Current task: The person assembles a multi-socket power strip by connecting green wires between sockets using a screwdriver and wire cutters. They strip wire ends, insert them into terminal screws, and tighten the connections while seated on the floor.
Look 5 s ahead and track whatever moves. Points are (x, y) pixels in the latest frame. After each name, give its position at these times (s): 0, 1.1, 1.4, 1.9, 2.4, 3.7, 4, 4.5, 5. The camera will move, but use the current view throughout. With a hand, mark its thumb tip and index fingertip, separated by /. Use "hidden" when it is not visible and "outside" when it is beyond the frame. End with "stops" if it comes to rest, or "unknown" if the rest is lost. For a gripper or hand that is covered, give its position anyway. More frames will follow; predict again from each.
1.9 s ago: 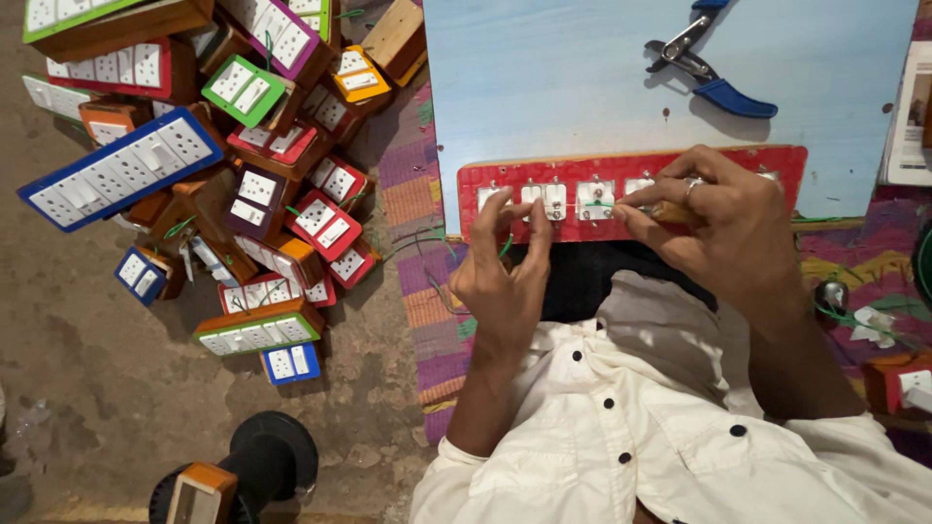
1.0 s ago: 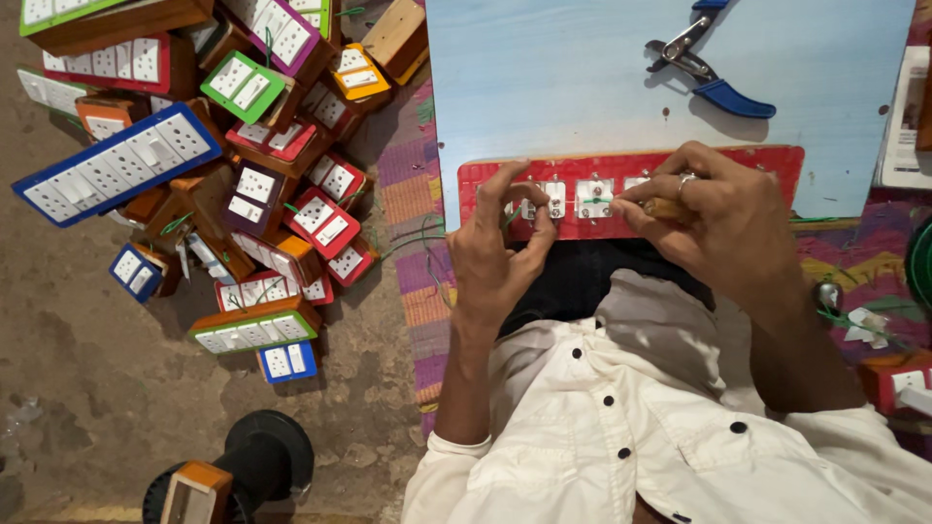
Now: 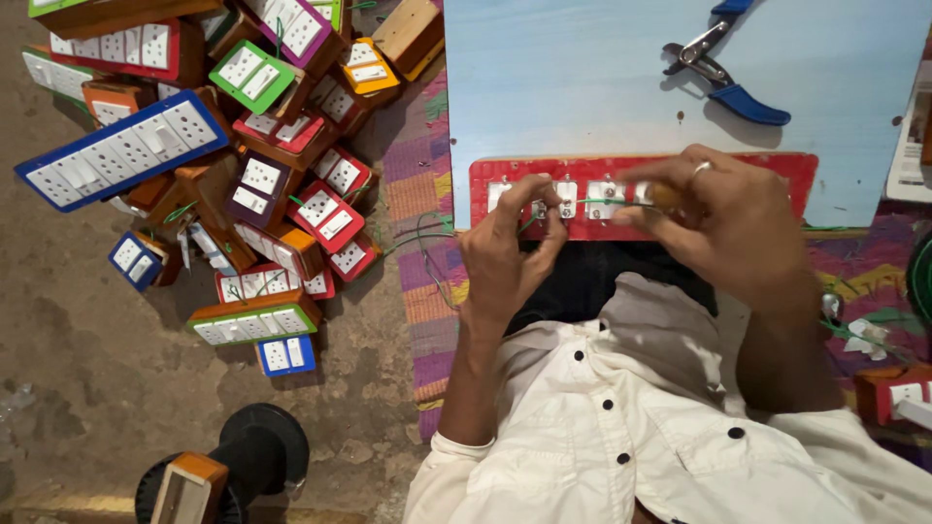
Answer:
yellow-handled screwdriver: (660, 196) (589, 203) hidden hidden hidden (696, 174) hidden hidden hidden
long green wire: (524, 224) (516, 222) (516, 221) (514, 224) (504, 228) (526, 238) (529, 257) (570, 289) (735, 250)
left hand: (554, 205)/(539, 172) (562, 215)/(526, 172) (566, 224)/(528, 173) (564, 233)/(528, 173) (544, 217)/(515, 175) (557, 210)/(514, 180) (575, 220)/(536, 204) (700, 275)/(674, 239) (789, 239)/(775, 191)
right hand: (624, 220)/(632, 180) (551, 217)/(577, 193) (542, 267)/(547, 247) (543, 255)/(537, 238) (550, 229)/(524, 215) (692, 169)/(722, 139) (749, 137)/(772, 107) (803, 182)/(823, 149) (909, 261)/outside

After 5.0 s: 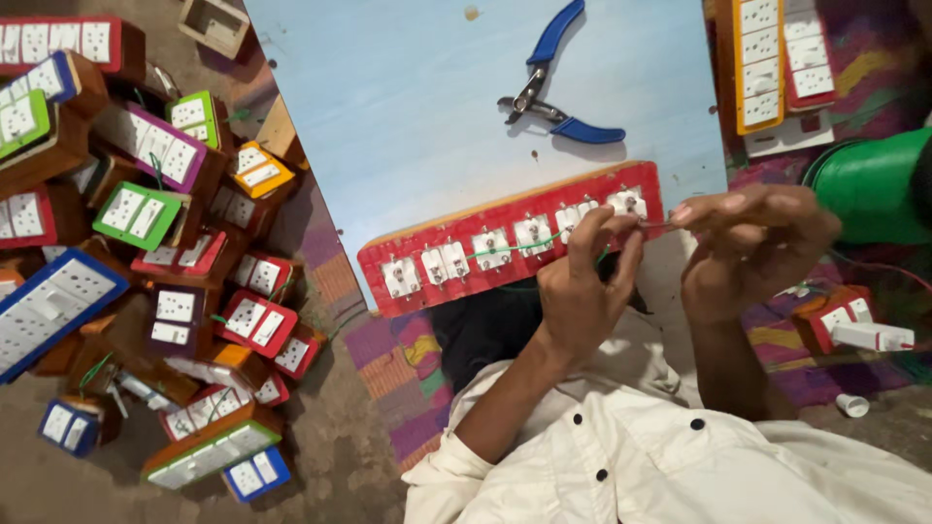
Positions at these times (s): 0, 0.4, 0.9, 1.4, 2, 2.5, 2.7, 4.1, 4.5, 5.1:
blue-handled wire cutters: (543, 106) (543, 106) (543, 106) (543, 106) (543, 106) (543, 106) (543, 106) (609, 58) (600, 279) (597, 282)
yellow-handled screwdriver: hidden (661, 222) (653, 252) (666, 246) (661, 223) (667, 239) (662, 236) (468, 202) stops
red multi-socket power strip: (514, 240) (507, 240) (508, 240) (511, 236) (509, 233) (506, 235) (509, 238) (500, 233) (490, 241) (490, 241)
long green wire: (600, 259) (587, 261) (524, 307) (502, 306) (506, 313) (515, 291) (524, 280) (505, 289) (556, 240) (566, 254)
left hand: (643, 233)/(607, 201) (624, 230)/(590, 210) (629, 241)/(597, 216) (593, 263)/(598, 228) (592, 245)/(598, 220) (598, 247)/(610, 209) (598, 250)/(616, 210) (620, 212)/(605, 198) (553, 260)/(543, 246) (565, 269)/(557, 259)
right hand: (737, 227)/(774, 198) (704, 244)/(737, 219) (677, 272)/(676, 267) (682, 279)/(692, 269) (710, 235)/(705, 228) (675, 256)/(702, 236) (703, 251)/(696, 231) (592, 89)/outside (617, 279)/(599, 267) (580, 299)/(584, 284)

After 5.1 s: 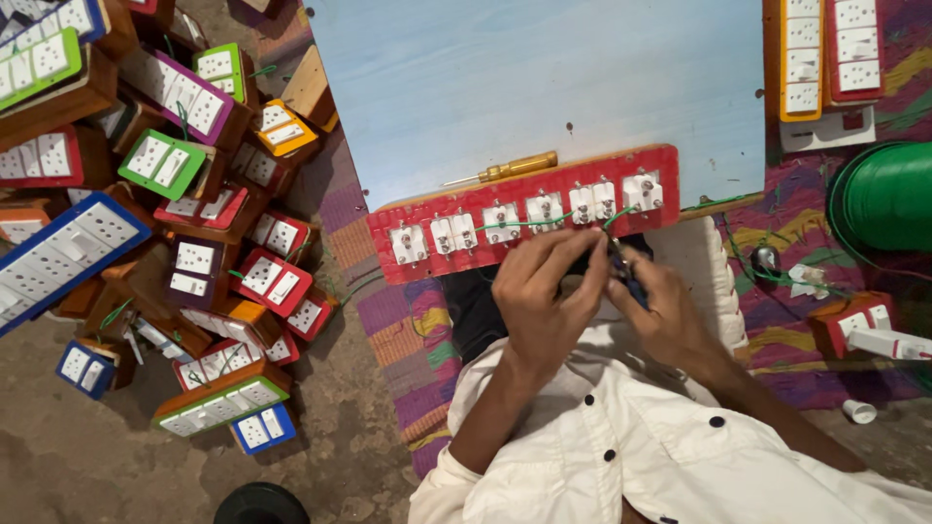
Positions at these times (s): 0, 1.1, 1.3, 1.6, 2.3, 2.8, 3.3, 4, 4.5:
blue-handled wire cutters: (623, 266) (681, 223) (682, 219) (689, 223) (730, 135) (574, 137) stops
yellow-handled screwdriver: (508, 169) (508, 169) (508, 169) (508, 169) (508, 169) (551, 164) (703, 212) (663, 238) (695, 180)
long green wire: (600, 231) (619, 220) (630, 209) (638, 207) hidden hidden hidden hidden hidden
left hand: (597, 248)/(590, 236) (628, 219)/(635, 199) (625, 217)/(632, 195) (649, 215)/(637, 195) (673, 218)/(628, 217) (621, 206)/(593, 223) (620, 217)/(595, 231) (596, 219)/(594, 227) (598, 221)/(596, 230)
right hand: (604, 283)/(608, 269) (659, 238)/(693, 183) (669, 248)/(695, 160) (684, 234)/(701, 201) (691, 158)/(720, 97) (590, 161)/(571, 138) (663, 206)/(663, 186) (626, 219)/(639, 219) (647, 192)/(657, 163)

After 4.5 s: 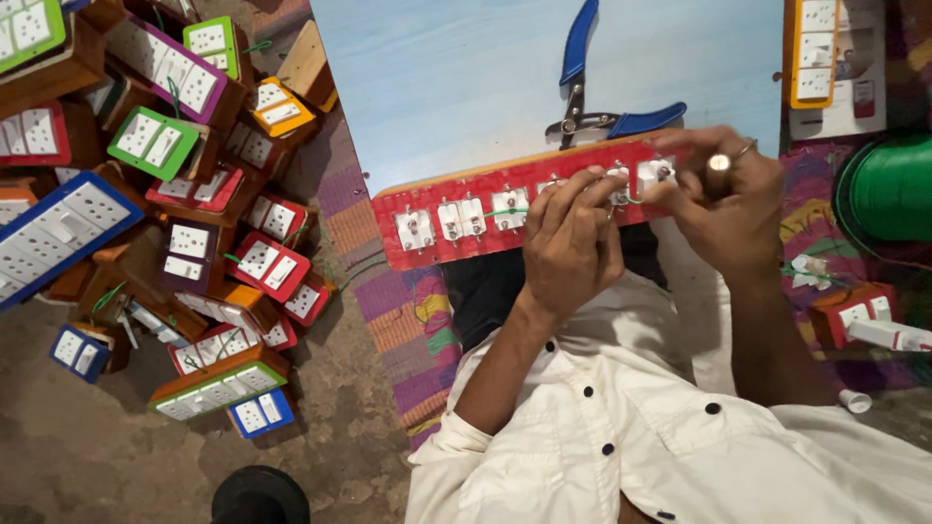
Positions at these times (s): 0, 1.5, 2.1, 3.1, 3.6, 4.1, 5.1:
yellow-handled screwdriver: (711, 167) (689, 220) (687, 214) (668, 216) (656, 208) (646, 224) hidden
long green wire: hidden (606, 215) hidden hidden hidden hidden (487, 290)
left hand: (607, 209)/(604, 218) (631, 208)/(603, 237) (633, 211)/(601, 238) (623, 218)/(602, 226) (605, 212)/(571, 237) (604, 204)/(582, 212) (592, 235)/(589, 200)
right hand: (658, 180)/(669, 150) (666, 248)/(698, 218) (671, 243)/(706, 215) (679, 228)/(705, 200) (671, 204)/(687, 185) (635, 241)/(647, 225) (634, 242)/(633, 250)

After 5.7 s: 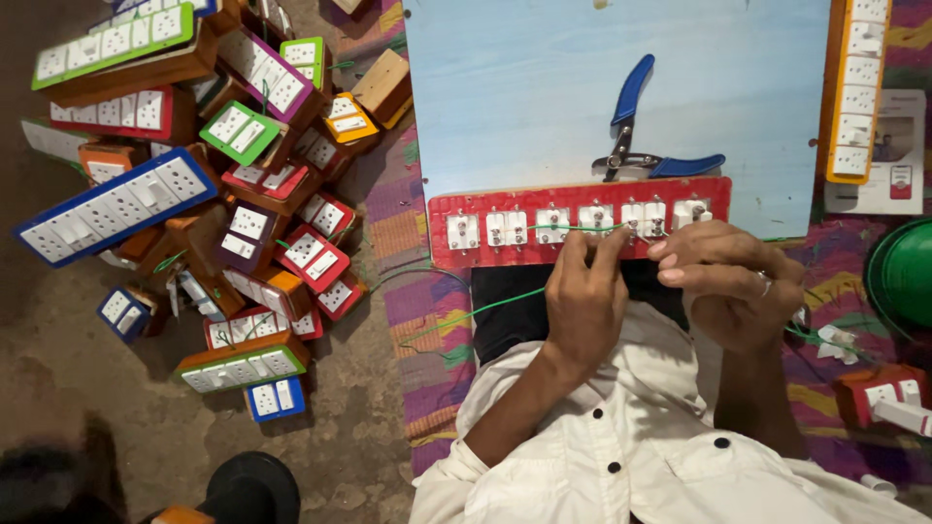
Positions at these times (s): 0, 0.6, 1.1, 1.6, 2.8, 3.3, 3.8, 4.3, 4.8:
blue-handled wire cutters: (632, 157) (632, 157) (632, 157) (632, 157) (632, 157) (628, 125) (734, 61) (591, 273) (604, 294)
yellow-handled screwdriver: hidden (665, 247) (657, 245) (662, 250) (524, 181) (527, 173) stops
long green wire: (518, 297) (522, 278) (510, 285) (508, 284) (500, 290) (495, 304) (447, 278) (456, 267) (458, 271)
left hand: (616, 263)/(624, 226) (634, 246)/(617, 230) (627, 243)/(608, 221) (632, 249)/(613, 226) (632, 242)/(617, 213) (611, 273)/(605, 261) (553, 250)/(544, 242) (559, 245)/(548, 241) (559, 270)/(550, 260)
right hand: (671, 260)/(671, 265) (685, 246)/(674, 225) (685, 257)/(669, 232) (668, 267)/(684, 230) (566, 167)/(563, 134) (653, 141)/(652, 16) (738, 90)/(734, 76) (583, 296)/(581, 286) (591, 313)/(591, 274)

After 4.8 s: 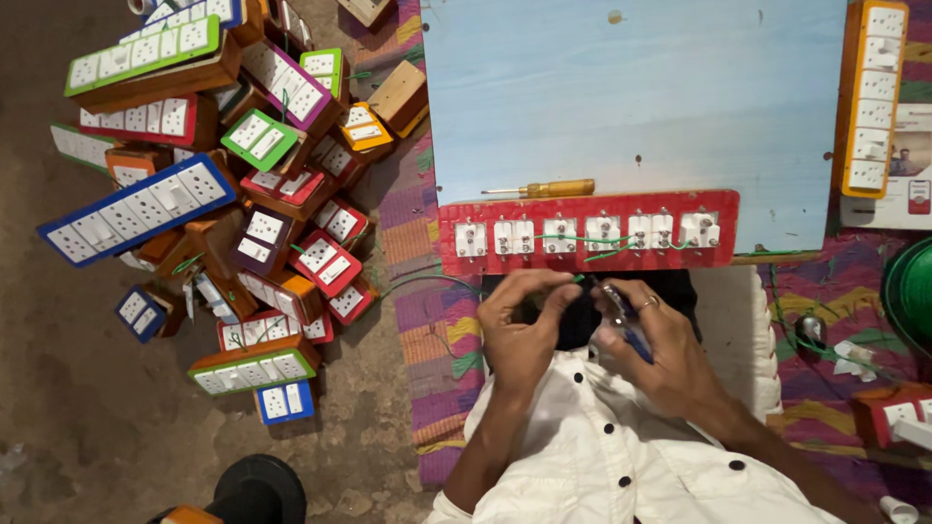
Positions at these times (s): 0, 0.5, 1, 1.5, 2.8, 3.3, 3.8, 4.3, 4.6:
blue-handled wire cutters: (620, 314) (637, 314) (674, 282) (695, 282) (594, 140) stops
yellow-handled screwdriver: (546, 189) (546, 189) (546, 189) (546, 189) (544, 194) (646, 239) (631, 253) (657, 249) (678, 246)
long green wire: (473, 284) (502, 288) (479, 290) (473, 297) (464, 284) (562, 261) (557, 262) (569, 268) (569, 269)
left hand: (574, 287)/(565, 277) (606, 313)/(581, 305) (612, 269)/(607, 262) (638, 261)/(645, 245) (603, 265)/(587, 251) (599, 260)/(585, 248) (597, 256)/(579, 248) (601, 259)/(593, 249) (601, 259)/(592, 246)
right hand: (604, 331)/(606, 292) (629, 323)/(639, 297) (660, 298)/(694, 262) (693, 307)/(698, 241) (591, 188)/(574, 172) (712, 272)/(723, 215) (618, 272)/(656, 241) (616, 306)/(616, 302) (718, 295)/(717, 264)

